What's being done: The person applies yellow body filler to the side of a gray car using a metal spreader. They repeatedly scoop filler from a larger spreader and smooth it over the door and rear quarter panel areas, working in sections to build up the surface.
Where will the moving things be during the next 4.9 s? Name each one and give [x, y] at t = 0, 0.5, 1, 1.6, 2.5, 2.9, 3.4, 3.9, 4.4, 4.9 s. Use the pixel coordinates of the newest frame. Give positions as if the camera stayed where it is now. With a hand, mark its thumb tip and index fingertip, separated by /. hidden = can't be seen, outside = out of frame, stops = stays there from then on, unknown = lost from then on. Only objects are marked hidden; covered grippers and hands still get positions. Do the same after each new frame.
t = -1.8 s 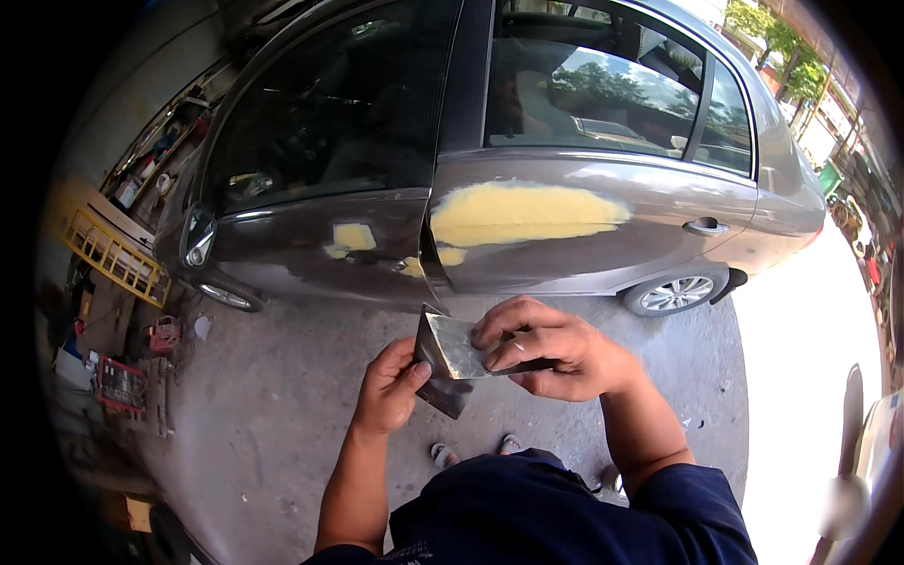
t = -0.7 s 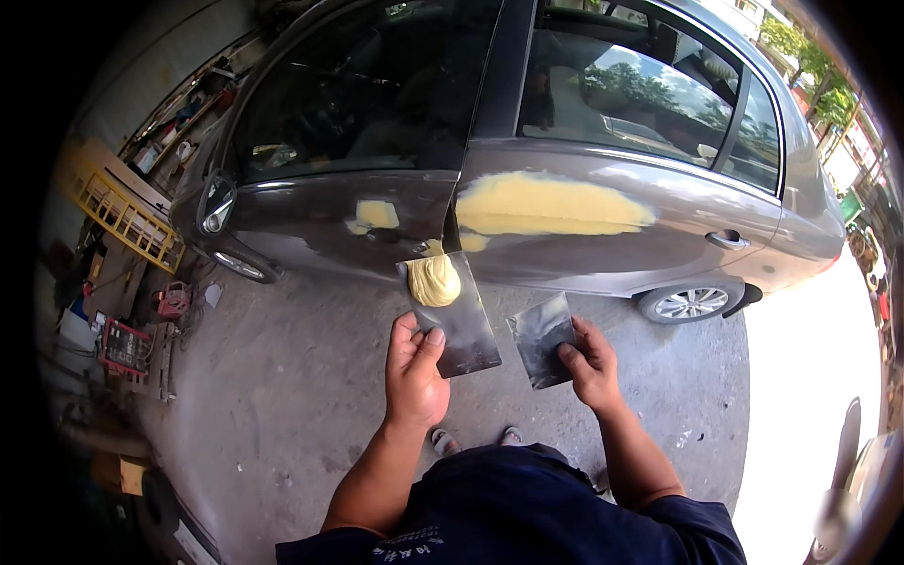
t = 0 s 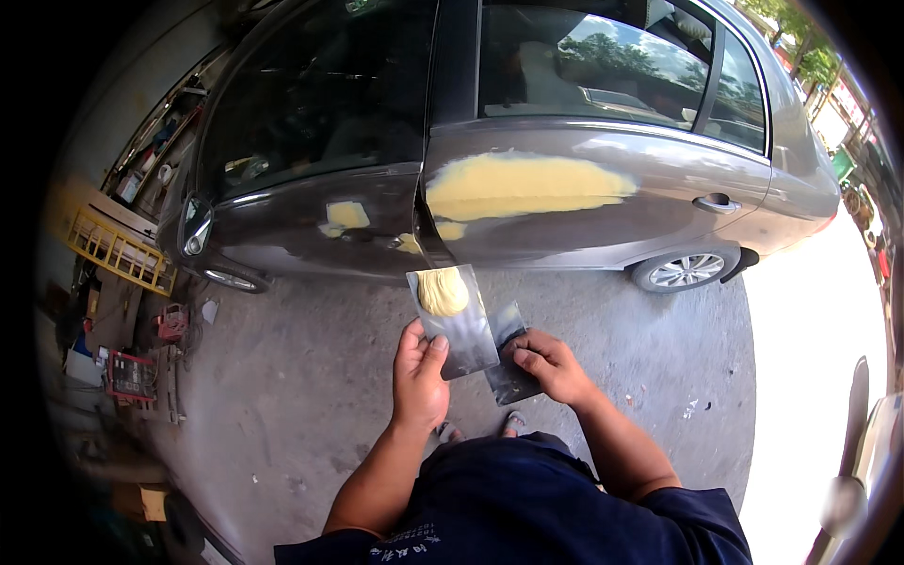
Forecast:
large metal spreader with yellow filler: [453, 321] [528, 308] [556, 397] [508, 451] [440, 413] [363, 347] [321, 283] [306, 262] [299, 281] [303, 292]
small dark metal spreader: [513, 356] [524, 367] [516, 436] [477, 472] [418, 440] [370, 376] [373, 302] [317, 273] [360, 194] [360, 204]
gray front car door: [314, 178] [314, 178] [331, 173] [338, 143] [323, 156] stops
left hand: [441, 338]/[440, 315] [392, 293]/[391, 289] [380, 255]/[374, 243] [386, 212]/[377, 203] [375, 255]/[375, 236] [346, 359]/[353, 349] [313, 298]/[319, 284] [293, 279]/[307, 267] [290, 290]/[297, 282] [292, 301]/[303, 289]
right hand: [517, 355]/[512, 355] [533, 351]/[536, 357] [534, 431]/[535, 434] [493, 470]/[495, 476] [426, 438]/[431, 443] [368, 376]/[374, 376] [377, 322]/[376, 289] [309, 297]/[307, 272] [357, 215]/[355, 192] [357, 227]/[353, 202]

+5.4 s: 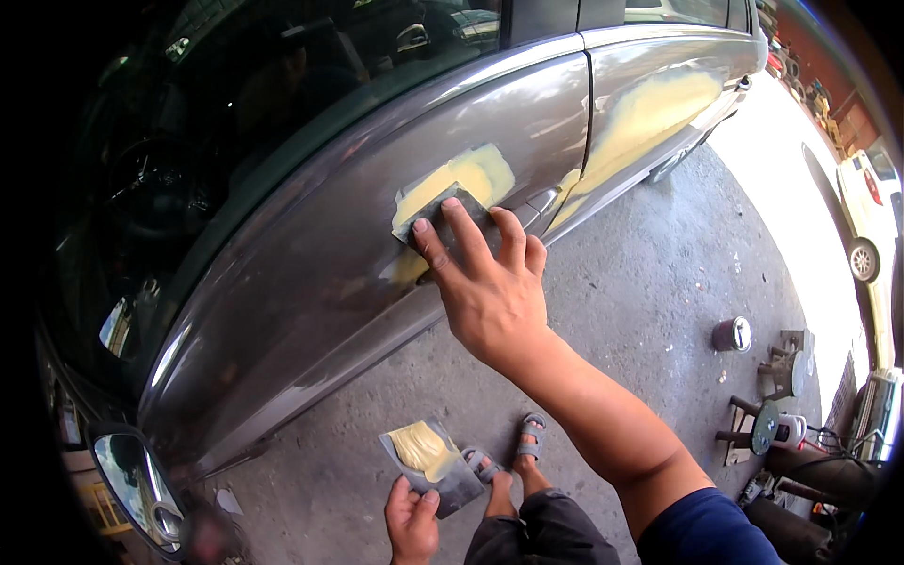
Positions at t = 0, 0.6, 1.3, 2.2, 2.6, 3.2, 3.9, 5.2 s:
large metal spreader with yellow filler: [431, 466] [422, 463] [427, 375] [254, 234] [272, 168] [241, 153] [231, 169] [265, 194]
small dark metal spreader: [442, 223] [480, 194] [521, 360] [521, 271] [516, 238] [424, 219] [463, 185] [391, 279]
left hand: [434, 497]/[423, 462] [426, 494]/[413, 456] [429, 438]/[410, 377] [230, 300]/[231, 216] [240, 220]/[257, 144] [211, 203]/[232, 129] [201, 218]/[225, 141] [219, 249]/[252, 169]
right hand: [457, 276]/[428, 231] [488, 244]/[464, 201] [532, 429]/[523, 378] [553, 231]/[501, 230] [553, 197]/[499, 200] [428, 173]/[474, 206] [466, 180]/[503, 176] [370, 332]/[388, 270]

